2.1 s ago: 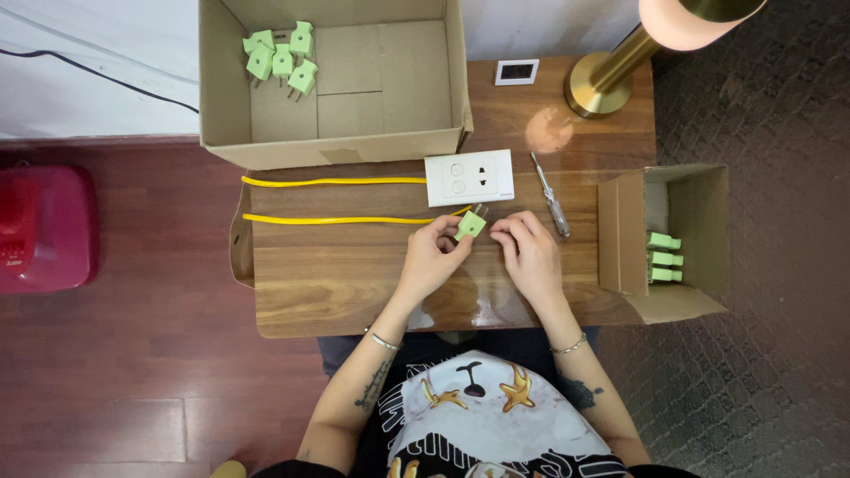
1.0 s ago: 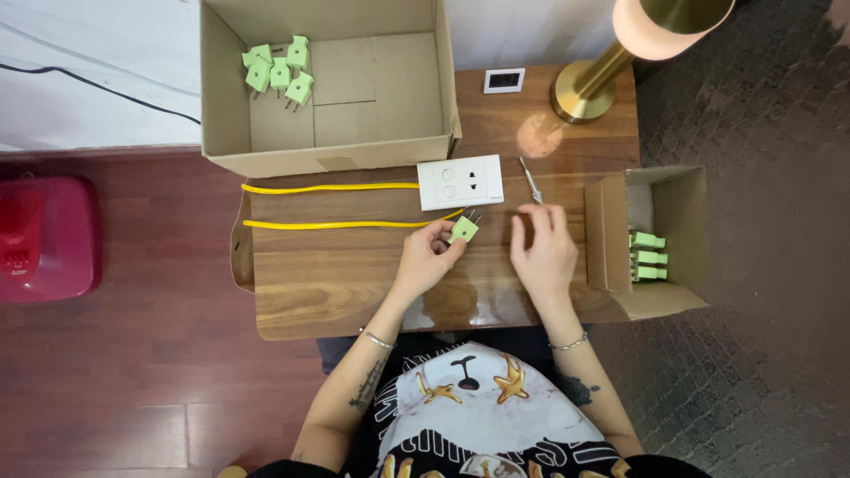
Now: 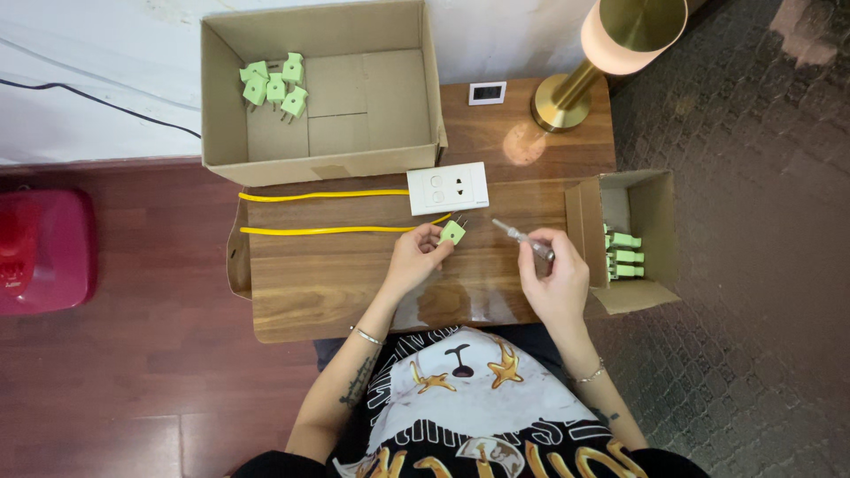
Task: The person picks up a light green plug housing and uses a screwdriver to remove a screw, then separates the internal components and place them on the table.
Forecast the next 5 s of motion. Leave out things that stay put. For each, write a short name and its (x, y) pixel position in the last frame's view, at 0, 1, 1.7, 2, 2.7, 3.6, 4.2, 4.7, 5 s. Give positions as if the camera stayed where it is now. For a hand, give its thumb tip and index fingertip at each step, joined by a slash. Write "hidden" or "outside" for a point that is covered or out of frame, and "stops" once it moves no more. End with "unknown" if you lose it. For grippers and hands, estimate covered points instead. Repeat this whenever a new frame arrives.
clear-handled tester screwdriver: (522, 238) (489, 251) (487, 250) (487, 253) (482, 251) (484, 249) stops
right hand: (524, 245)/(530, 239) (490, 260)/(493, 253) (489, 255)/(493, 245) (488, 265)/(488, 259) (484, 258)/(482, 261) (481, 258)/(485, 260) (490, 257)/(486, 255) (491, 257)/(497, 255) (490, 257)/(497, 253)

